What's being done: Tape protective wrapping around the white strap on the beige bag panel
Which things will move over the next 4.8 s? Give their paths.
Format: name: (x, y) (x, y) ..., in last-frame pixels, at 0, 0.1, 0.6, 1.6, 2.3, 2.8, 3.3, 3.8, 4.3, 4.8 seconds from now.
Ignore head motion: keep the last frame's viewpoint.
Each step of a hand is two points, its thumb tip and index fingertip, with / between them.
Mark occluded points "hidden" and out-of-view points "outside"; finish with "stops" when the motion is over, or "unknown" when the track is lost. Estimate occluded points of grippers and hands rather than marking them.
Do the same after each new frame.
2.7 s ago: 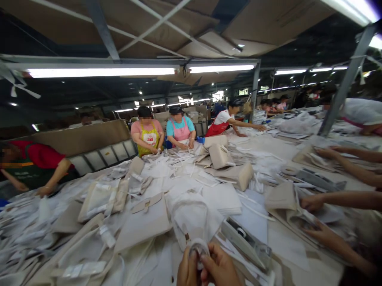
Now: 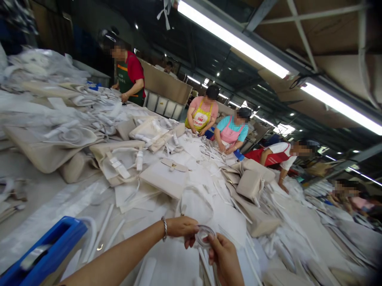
coiled white strap: (205, 236) (204, 226) (192, 236) (193, 231) (189, 226) (187, 232) (182, 234) (177, 239) (168, 249) (168, 254)
left hand: (201, 228)/(198, 238) (198, 222)/(199, 235) (193, 229)/(190, 231) (193, 227)/(192, 229) (188, 222)/(189, 224) (189, 230)/(193, 228) (181, 226)/(186, 223) (180, 236)/(184, 237) (172, 240)/(164, 248) (174, 249)/(169, 253)
right hand: (210, 233)/(206, 241) (209, 226)/(205, 231) (194, 240)/(194, 236) (194, 229)/(196, 228) (191, 224)/(190, 228) (187, 231)/(190, 235) (179, 234)/(182, 234) (179, 238)/(182, 238) (165, 247)/(170, 249) (168, 254)/(167, 261)

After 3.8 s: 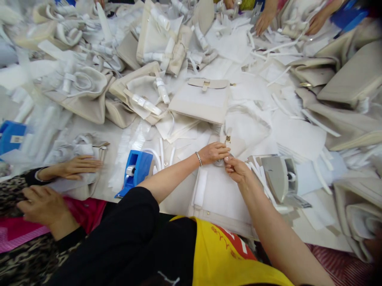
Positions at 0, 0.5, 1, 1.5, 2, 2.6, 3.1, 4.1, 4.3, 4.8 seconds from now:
coiled white strap: (222, 160) (215, 166) (215, 170) (217, 171) (216, 175) hidden hidden hidden hidden hidden
white foam wrapping roll: (201, 187) (201, 187) (201, 187) (202, 181) (203, 188) (206, 186) (206, 184) stops
small white and brown paper strip: hidden hidden hidden hidden hidden hidden hidden hidden (270, 183) (267, 194)
left hand: (225, 157)/(229, 157) (217, 160)/(211, 165) (220, 166)/(216, 169) (207, 189)/(200, 184) (210, 188)/(202, 186) (216, 183)/(208, 180) (218, 182)/(213, 184) stops
right hand: (224, 159)/(228, 159) (211, 165)/(216, 165) (215, 169)/(215, 173) (217, 169)/(218, 173) (217, 174)/(218, 178) (215, 183)/(215, 188) (217, 182)/(215, 186) (257, 190)/(257, 189) (265, 191)/(265, 192) (271, 194)/(266, 195)

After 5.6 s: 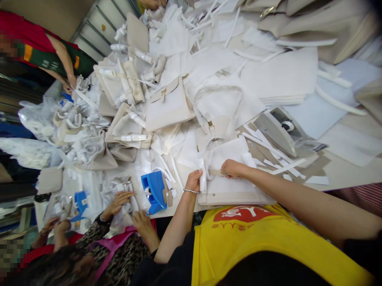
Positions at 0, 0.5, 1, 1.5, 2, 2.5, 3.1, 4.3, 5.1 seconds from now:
small white and brown paper strip: (215, 172) (211, 173) (208, 172) (205, 172) (205, 172) (201, 173) (204, 172) (208, 171) (208, 170)
left hand: (203, 171)/(204, 173) (205, 170)/(206, 172) (205, 170)/(206, 172) (208, 173)/(209, 176) (208, 175)/(210, 177) (197, 173)/(198, 176) (203, 173)/(201, 178) (209, 179)/(210, 177) (208, 171)/(208, 172)
right hand: (222, 175)/(224, 179) (212, 173)/(212, 173) unknown

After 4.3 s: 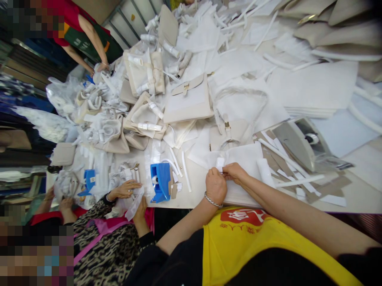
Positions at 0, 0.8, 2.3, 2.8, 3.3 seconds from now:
left hand: (220, 177)/(220, 175) (220, 169)/(220, 170) unknown
right hand: (219, 171)/(224, 171) (219, 169)/(222, 171) (344, 154)/(347, 156) (354, 170)/(352, 172) (295, 179)/(292, 179)

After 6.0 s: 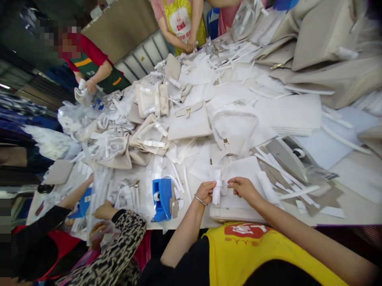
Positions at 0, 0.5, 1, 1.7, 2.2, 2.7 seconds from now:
white foam wrapping roll: (217, 187) (219, 191) (217, 190) (216, 178) hidden hidden
beige bag with gold clasp: (240, 189) (240, 189) (240, 189) (240, 189) (243, 187) (250, 188)
left hand: (215, 182)/(215, 187) (222, 187)/(221, 186) (219, 185)/(220, 185) (221, 177)/(222, 172) (240, 156)/(236, 147) unknown

